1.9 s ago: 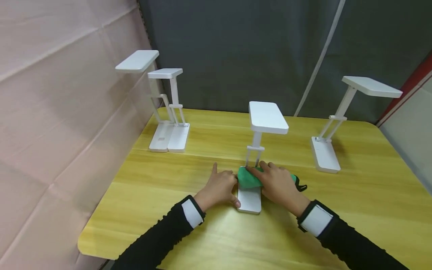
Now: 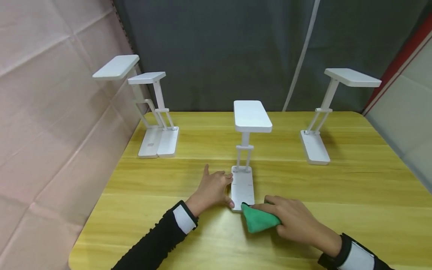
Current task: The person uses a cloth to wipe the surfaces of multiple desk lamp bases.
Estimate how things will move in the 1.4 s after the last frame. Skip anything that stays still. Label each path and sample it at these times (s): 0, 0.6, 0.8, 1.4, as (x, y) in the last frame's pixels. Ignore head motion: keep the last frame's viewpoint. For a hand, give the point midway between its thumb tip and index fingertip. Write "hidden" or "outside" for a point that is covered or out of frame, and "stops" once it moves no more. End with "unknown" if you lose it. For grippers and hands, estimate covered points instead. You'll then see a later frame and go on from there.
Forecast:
green cloth: (261, 220) (291, 223) stops
white folding desk lamp: (244, 147) (267, 122) (275, 114) (280, 109)
left hand: (236, 195) (257, 168) (264, 160) (267, 146)
right hand: (268, 217) (301, 221) (306, 223) (305, 222)

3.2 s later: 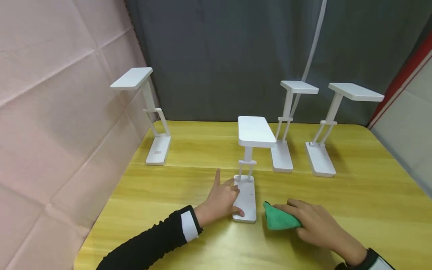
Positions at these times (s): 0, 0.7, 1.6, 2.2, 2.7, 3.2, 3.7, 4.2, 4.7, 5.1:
green cloth: (280, 219) (254, 197) (244, 191) (251, 224) (273, 181) (267, 191) (275, 228) (265, 180) (269, 213) (256, 248)
right hand: (289, 217) (261, 196) (251, 189) (258, 223) (279, 182) (272, 190) (279, 219) (271, 180) (275, 211) (260, 250)

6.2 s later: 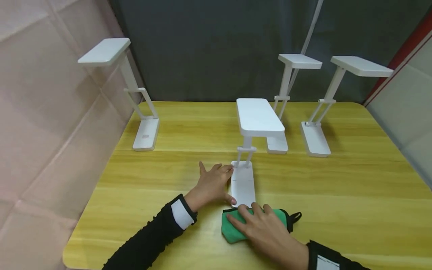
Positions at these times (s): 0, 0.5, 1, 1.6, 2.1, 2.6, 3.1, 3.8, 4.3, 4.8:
green cloth: (236, 227) (265, 224) (249, 178) (258, 220) (239, 180) (248, 210) (263, 167) (268, 208) (263, 167) (261, 190)
right hand: (241, 224) (271, 218) (256, 176) (266, 209) (245, 179) (256, 206) (269, 166) (271, 204) (270, 167) (266, 187)

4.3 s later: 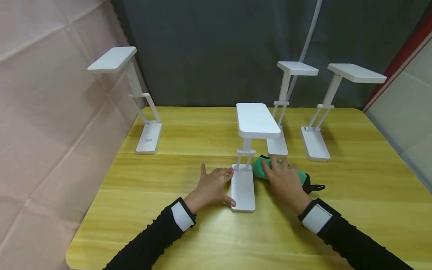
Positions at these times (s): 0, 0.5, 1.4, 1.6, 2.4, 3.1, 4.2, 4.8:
green cloth: (263, 170) (262, 192) (246, 228) (260, 227) (247, 227) (234, 229) (252, 187) (251, 194)
right hand: (270, 170) (266, 190) (249, 224) (263, 224) (252, 223) (240, 225) (258, 185) (257, 193)

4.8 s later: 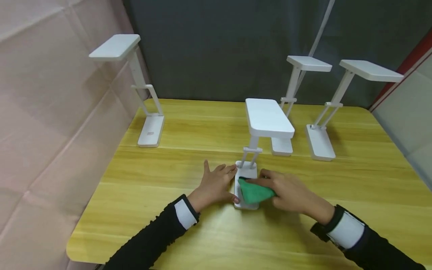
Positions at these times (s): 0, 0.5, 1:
green cloth: (256, 193) (247, 197) (265, 215)
right hand: (262, 191) (254, 195) (271, 214)

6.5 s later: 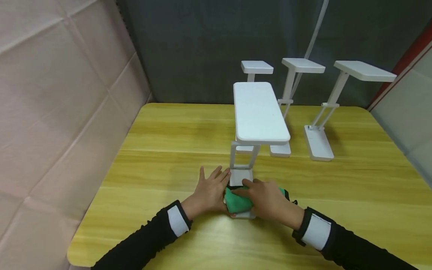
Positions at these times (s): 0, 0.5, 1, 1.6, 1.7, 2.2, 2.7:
green cloth: (239, 202) (251, 186) (262, 171) (268, 209) (270, 216) (238, 236) (266, 235)

